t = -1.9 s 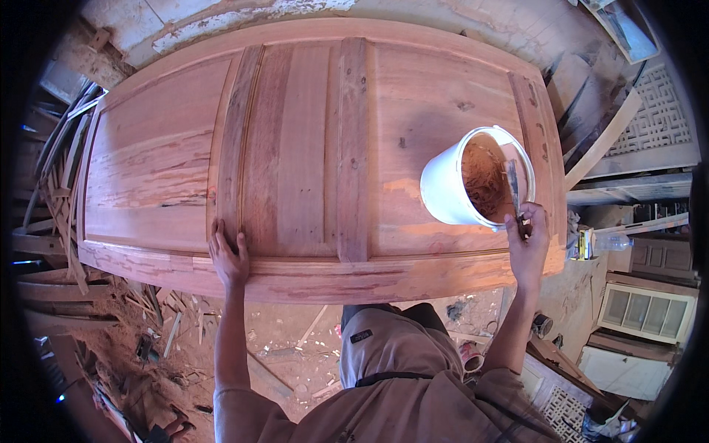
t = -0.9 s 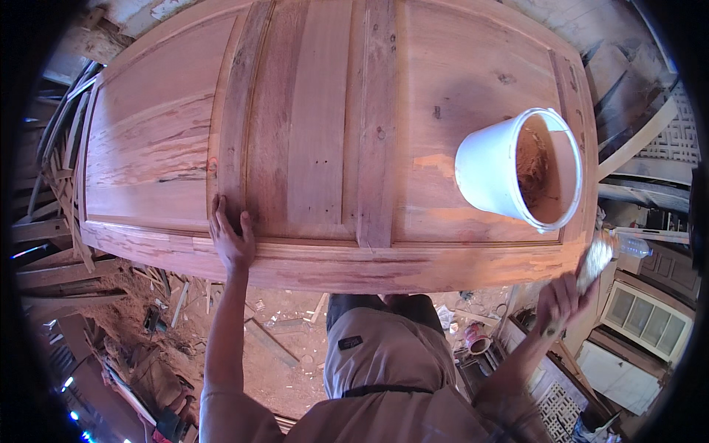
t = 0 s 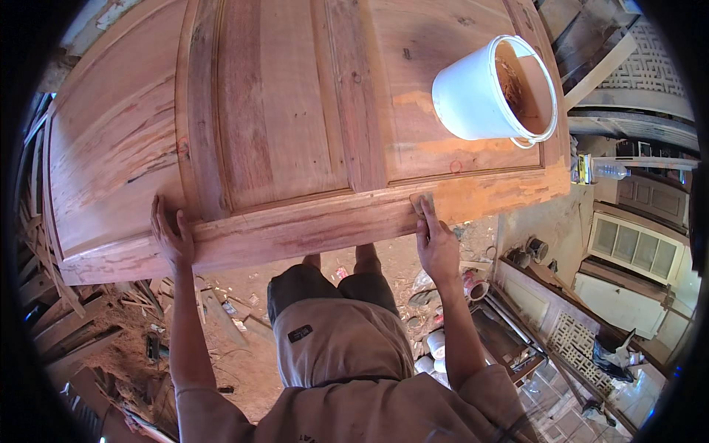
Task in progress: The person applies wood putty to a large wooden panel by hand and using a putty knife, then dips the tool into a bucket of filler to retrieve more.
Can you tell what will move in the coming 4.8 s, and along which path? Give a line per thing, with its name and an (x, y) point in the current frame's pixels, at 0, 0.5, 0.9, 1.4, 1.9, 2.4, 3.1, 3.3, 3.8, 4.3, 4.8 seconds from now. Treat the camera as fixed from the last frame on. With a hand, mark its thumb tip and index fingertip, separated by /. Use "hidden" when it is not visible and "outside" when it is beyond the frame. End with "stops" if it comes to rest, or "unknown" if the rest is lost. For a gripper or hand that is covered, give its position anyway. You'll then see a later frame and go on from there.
metal putty knife: (425, 216) (415, 225) (404, 222) (388, 226) (374, 238) (410, 210) (378, 227) (368, 223) (360, 229) (345, 224) (341, 240)
left hand: (177, 210)/(160, 196) (180, 210)/(160, 196) (181, 209)/(158, 197) (183, 207)/(159, 194) (183, 209)/(155, 197) (182, 210)/(157, 196) (186, 208)/(161, 196) (186, 208)/(162, 196) (188, 208)/(163, 196) stops
right hand: (423, 225)/(426, 202) (413, 232)/(418, 206) (400, 233)/(402, 209) (380, 234)/(388, 208) (375, 248)/(372, 221) (416, 224)/(397, 210) (376, 244)/(376, 217) (361, 236)/(365, 207) (355, 243)/(359, 215) (338, 235)/(339, 207) (337, 255)/(335, 227)

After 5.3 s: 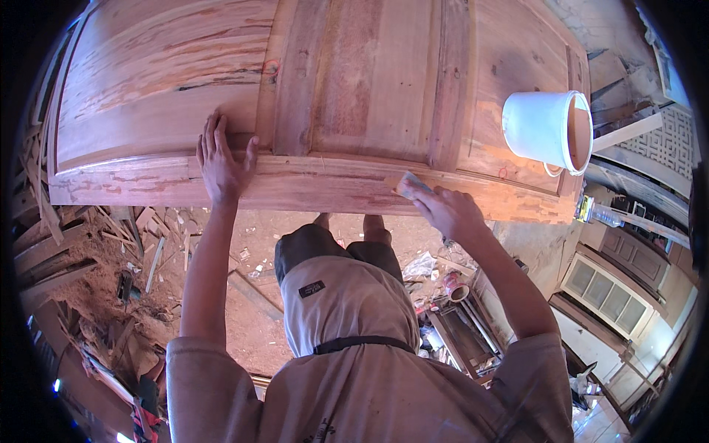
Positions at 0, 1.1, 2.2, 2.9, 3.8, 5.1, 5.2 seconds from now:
metal putty knife: (418, 193) (379, 210) (357, 203) (342, 203) (362, 193) (308, 191) (309, 194)
left hand: (254, 137)/(222, 115) (252, 141)/(225, 117) (258, 146)/(227, 121) (261, 141)/(229, 118) (188, 151)/(170, 127) unknown
right hand: (419, 205)/(410, 187) (372, 223)/(381, 195) (348, 221)/(359, 192) (347, 224)/(351, 194) (358, 212)/(365, 183) (299, 206)/(314, 177) (297, 207)/(311, 180)

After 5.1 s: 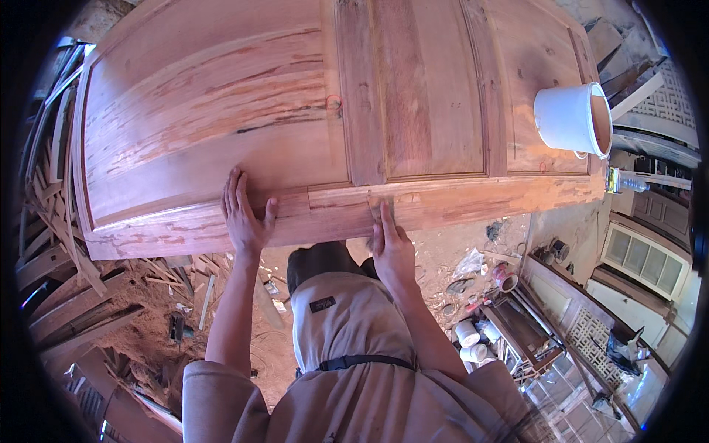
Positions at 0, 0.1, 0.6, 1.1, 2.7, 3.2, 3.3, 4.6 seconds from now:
metal putty knife: (382, 216) (384, 219) (392, 210) (428, 220) (351, 212) (362, 220) (361, 224) (327, 233)
right hand: (375, 231)/(386, 203) (374, 233)/(384, 205) (390, 225)/(387, 207) (425, 231)/(426, 204) (354, 228)/(345, 204) (366, 239)/(362, 212) (361, 242)/(357, 214) (323, 244)/(325, 216)

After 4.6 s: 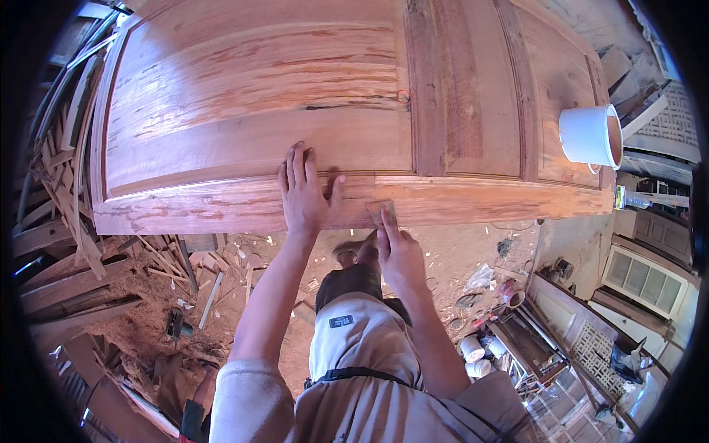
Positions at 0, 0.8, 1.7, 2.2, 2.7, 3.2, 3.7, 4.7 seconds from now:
metal putty knife: (384, 219) (394, 204) (385, 199) (475, 218) (454, 247) (434, 229) (445, 227) (497, 221)
right hand: (379, 230)/(384, 202) (392, 223)/(394, 194) (386, 214)/(379, 197) (471, 221)/(465, 203) (449, 253)/(462, 231) (426, 243)/(440, 218) (438, 238)/(450, 213) (494, 231)/(491, 216)

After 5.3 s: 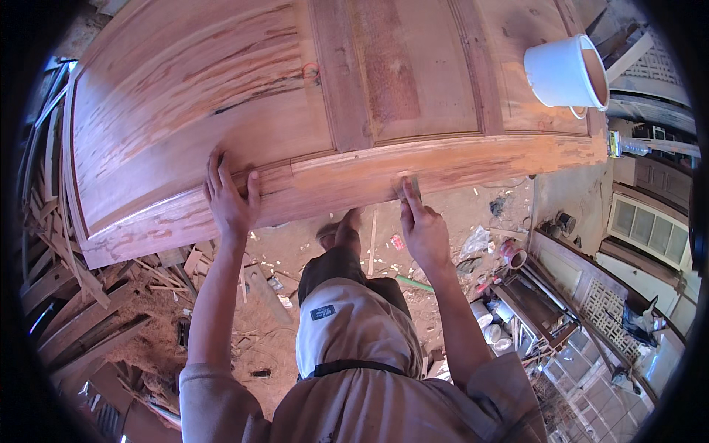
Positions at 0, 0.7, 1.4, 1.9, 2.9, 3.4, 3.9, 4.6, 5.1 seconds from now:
metal putty knife: (409, 194) (427, 186) (432, 182) (433, 196) (444, 186) (424, 189) (485, 182) (460, 198) (510, 215)
right hand: (404, 209)/(408, 180) (421, 198)/(429, 170) (435, 191)/(427, 171) (433, 209)/(438, 183) (438, 199)/(445, 172) (428, 204)/(418, 179) (481, 189)/(478, 170) (458, 199)/(458, 198) (515, 211)/(507, 210)

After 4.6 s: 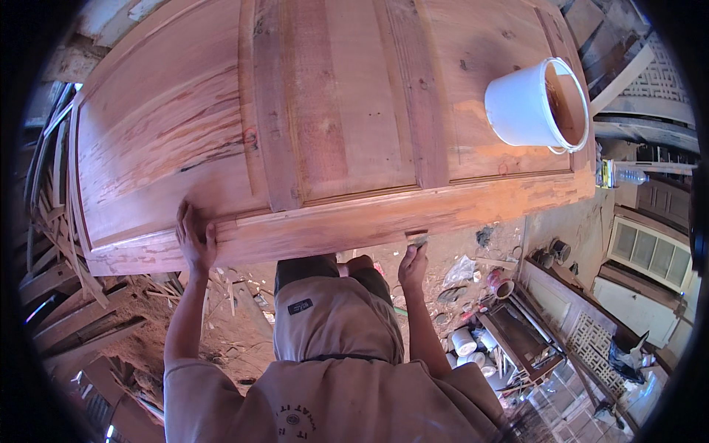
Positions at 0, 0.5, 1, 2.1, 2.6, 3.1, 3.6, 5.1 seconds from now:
metal putty knife: (415, 244) (462, 265) (449, 236) (568, 153) (415, 228) (428, 247) (432, 251) (418, 245)
left hand: (211, 221)/(190, 203) (210, 219)/(191, 201) (227, 277)/(209, 274) (224, 275)/(222, 272) (201, 258)/(206, 248) (202, 261)/(206, 250) (208, 263)/(209, 253) outside
right hand: (412, 245)/(415, 242) (467, 262)/(461, 260) (453, 234)/(456, 239) (554, 183)/(568, 156) (420, 232)/(411, 245) (428, 256)/(423, 259) (438, 255)/(428, 249) (426, 238)/(433, 238)

